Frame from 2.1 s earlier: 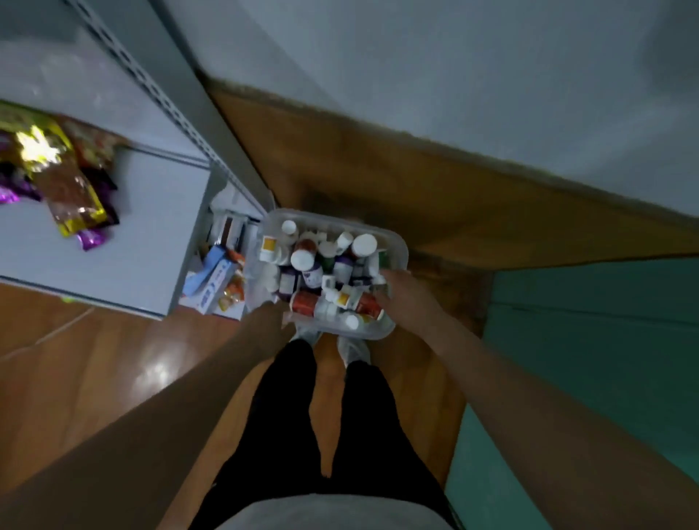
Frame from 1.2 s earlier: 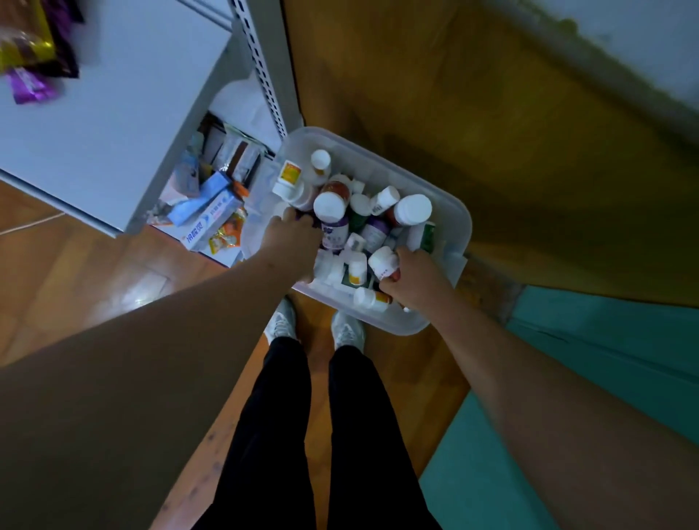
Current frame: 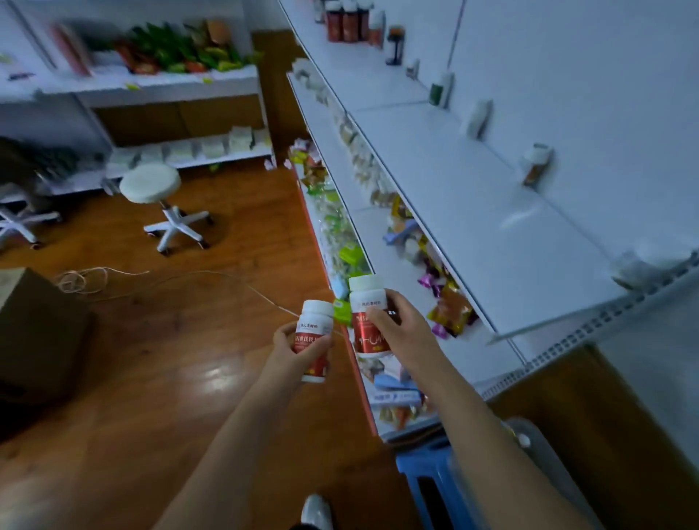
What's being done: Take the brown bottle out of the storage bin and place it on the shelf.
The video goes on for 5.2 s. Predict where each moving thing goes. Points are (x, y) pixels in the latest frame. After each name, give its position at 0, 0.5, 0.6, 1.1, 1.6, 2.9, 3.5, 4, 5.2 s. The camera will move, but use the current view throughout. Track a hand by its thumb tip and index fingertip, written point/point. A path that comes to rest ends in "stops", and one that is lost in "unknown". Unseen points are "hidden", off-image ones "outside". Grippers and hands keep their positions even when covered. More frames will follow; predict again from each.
white bottle with red label: (313, 341) (259, 211) (266, 182) (277, 93) (254, 47) (365, 35) stops
white bottle with red label: (369, 316) (327, 182) (328, 156) (327, 75) (301, 33) (381, 32) stops
left hand: (331, 340)/(306, 326) (277, 210)/(270, 205) (283, 182)/(276, 179) (288, 98)/(286, 93) (262, 48)/(261, 44) (360, 45)/(367, 33) (360, 49)/(369, 38) (297, 45)/(310, 37) (137, 190)/(161, 194)
right hand: (366, 310)/(367, 295) (322, 173)/(328, 166) (322, 148)/(328, 141) (324, 67)/(331, 65) (299, 26)/(308, 24) (372, 39)/(384, 37) (366, 45)/(382, 42) (316, 11)/(333, 14) (88, 151)/(97, 177)

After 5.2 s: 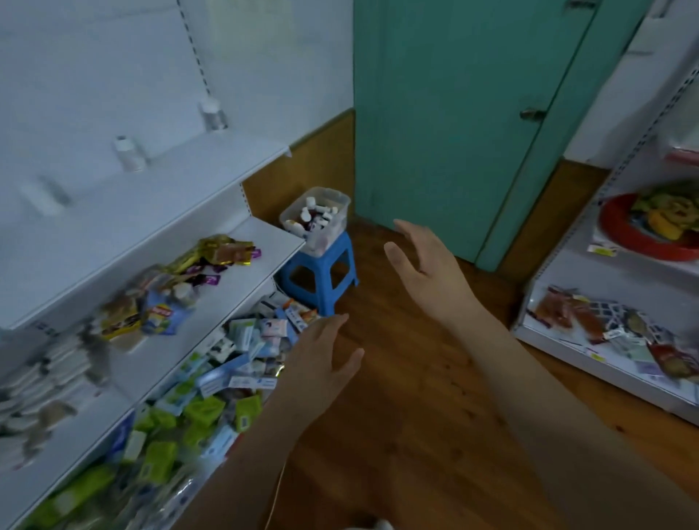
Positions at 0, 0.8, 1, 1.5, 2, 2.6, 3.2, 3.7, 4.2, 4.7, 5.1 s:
white bottle with red label: hidden hidden hidden (305, 226) (305, 226) (305, 214) (323, 217) (321, 252) (163, 368) outside outside
white bottle with red label: hidden hidden hidden (313, 207) (313, 207) (313, 200) (321, 195) (270, 228) (80, 338) outside outside
left hand: (362, 345)/(347, 308) (364, 185)/(354, 173) (354, 167)/(344, 156) (327, 170)/(314, 176) (310, 204)/(300, 209) (307, 204)/(301, 212) (330, 212)/(324, 214) (347, 240)/(321, 256) (168, 351)/(153, 361) outside outside
right hand: (388, 242)/(395, 219) (377, 121)/(382, 111) (363, 112)/(367, 106) (323, 139)/(323, 140) (314, 191)/(316, 192) (313, 192)/(314, 195) (321, 182)/(317, 183) (256, 201)/(256, 217) (15, 303)/(30, 362) outside outside

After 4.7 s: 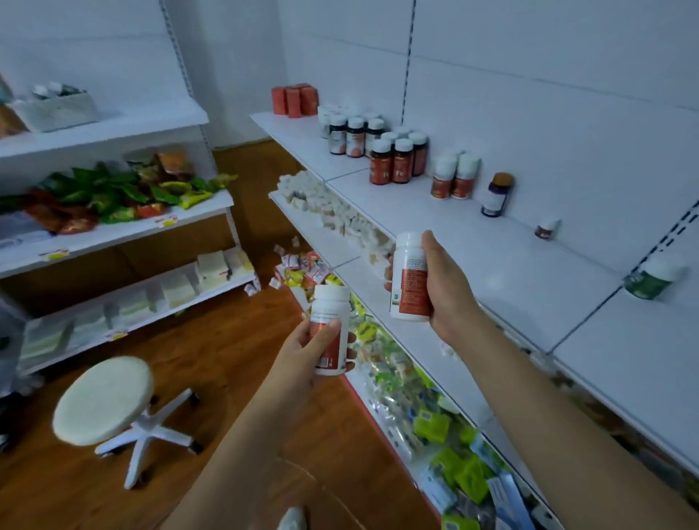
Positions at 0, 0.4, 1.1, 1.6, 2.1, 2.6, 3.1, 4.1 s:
white bottle with red label: (330, 330) (342, 232) (411, 169) (429, 177) (422, 167) (422, 167) hidden hidden
white bottle with red label: (412, 276) (413, 232) (462, 165) (462, 184) (454, 174) (454, 174) hidden hidden
left hand: (338, 320)/(338, 312) (339, 220)/(353, 237) (412, 183)/(414, 165) (426, 193)/(430, 177) (394, 201)/(405, 182) (350, 274)/(379, 276) (320, 510)/outside unknown
right hand: (423, 234)/(402, 250) (419, 192)/(415, 205) (461, 155)/(474, 153) (446, 190)/(467, 181) (432, 178)/(457, 177) (398, 233)/(431, 239) outside unknown

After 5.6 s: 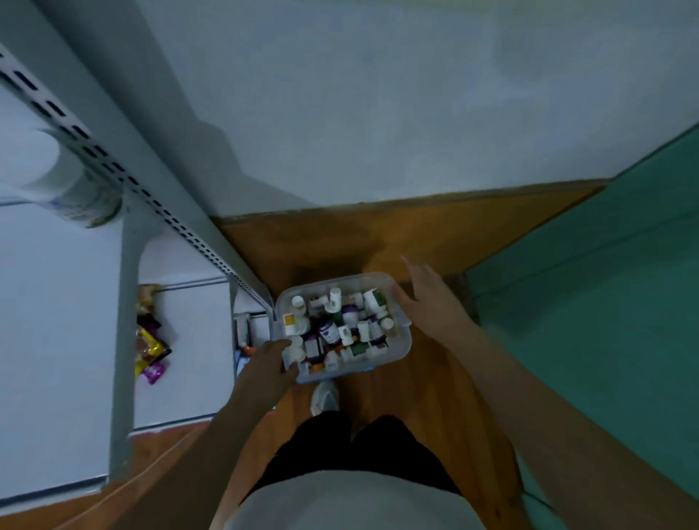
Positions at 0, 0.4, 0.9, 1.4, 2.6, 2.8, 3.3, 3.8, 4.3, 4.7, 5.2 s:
dark bottle with orange cap and purple label: (313, 349) (313, 349) (314, 344) (320, 342) outside hidden hidden hidden hidden hidden hidden
dark bottle with orange cap and purple label: (329, 331) (329, 331) (325, 330) (330, 328) outside outside hidden hidden hidden hidden outside
left hand: (297, 365)/(290, 342) (307, 368)/(296, 357) (325, 352)/(317, 361) (329, 349)/(317, 357) outside unknown
right hand: (391, 283)/(403, 256) (367, 311)/(369, 293) (325, 337)/(318, 312) (334, 338)/(327, 320) outside outside unknown

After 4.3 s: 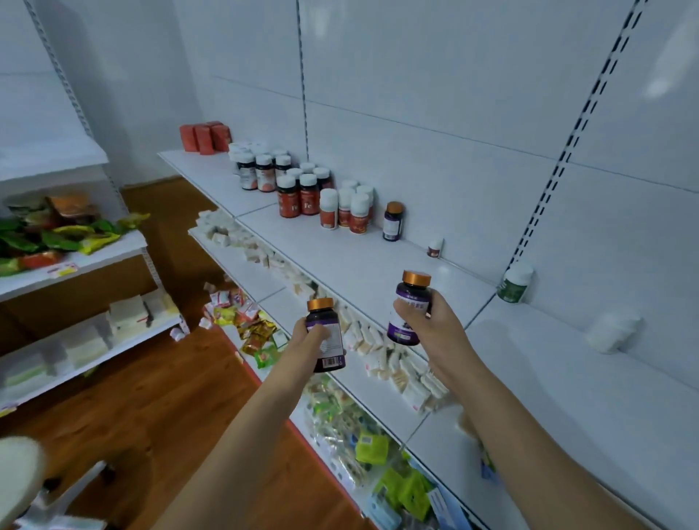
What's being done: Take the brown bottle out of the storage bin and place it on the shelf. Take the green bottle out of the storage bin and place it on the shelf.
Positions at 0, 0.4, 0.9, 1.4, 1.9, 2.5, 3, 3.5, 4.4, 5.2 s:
dark bottle with orange cap and purple label: (324, 334) (346, 277) (381, 225) (392, 233) stops
dark bottle with orange cap and purple label: (410, 308) (403, 267) (405, 224) (413, 228) stops
left hand: (323, 330)/(326, 319) (353, 278)/(347, 260) (382, 235)/(388, 216) (384, 247)/(390, 234) (343, 280)/(361, 266) (350, 476)/(395, 476) outside outside outside outside
right hand: (397, 302)/(403, 291) (391, 260)/(402, 251) (399, 224)/(409, 211) (403, 232)/(416, 223) (379, 237)/(407, 231) (434, 484)/(497, 514) unknown

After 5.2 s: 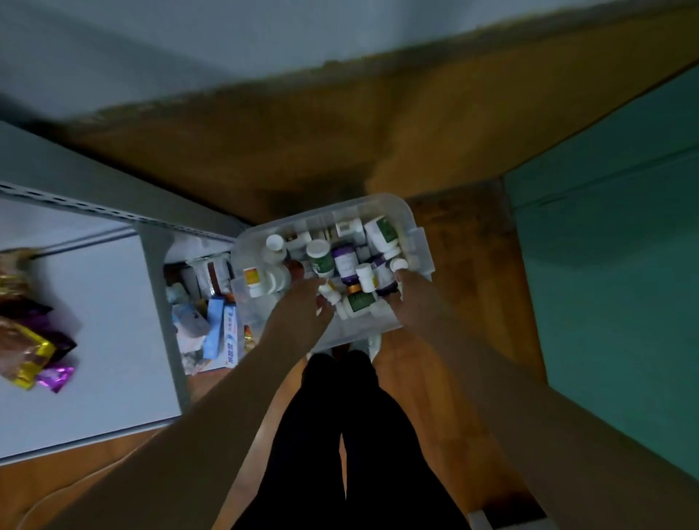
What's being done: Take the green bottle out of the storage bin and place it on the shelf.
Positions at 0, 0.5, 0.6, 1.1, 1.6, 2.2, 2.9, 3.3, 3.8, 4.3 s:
dark bottle with orange cap and purple label: (345, 262) (346, 278) (346, 274) (303, 264) hidden hidden hidden hidden hidden hidden
left hand: (327, 306)/(321, 284) (337, 280)/(349, 255) (335, 276)/(344, 252) (317, 280)/(287, 270) unknown
right hand: (392, 296)/(398, 281) (373, 287)/(383, 287) (364, 288)/(381, 291) (375, 279)/(403, 274) unknown

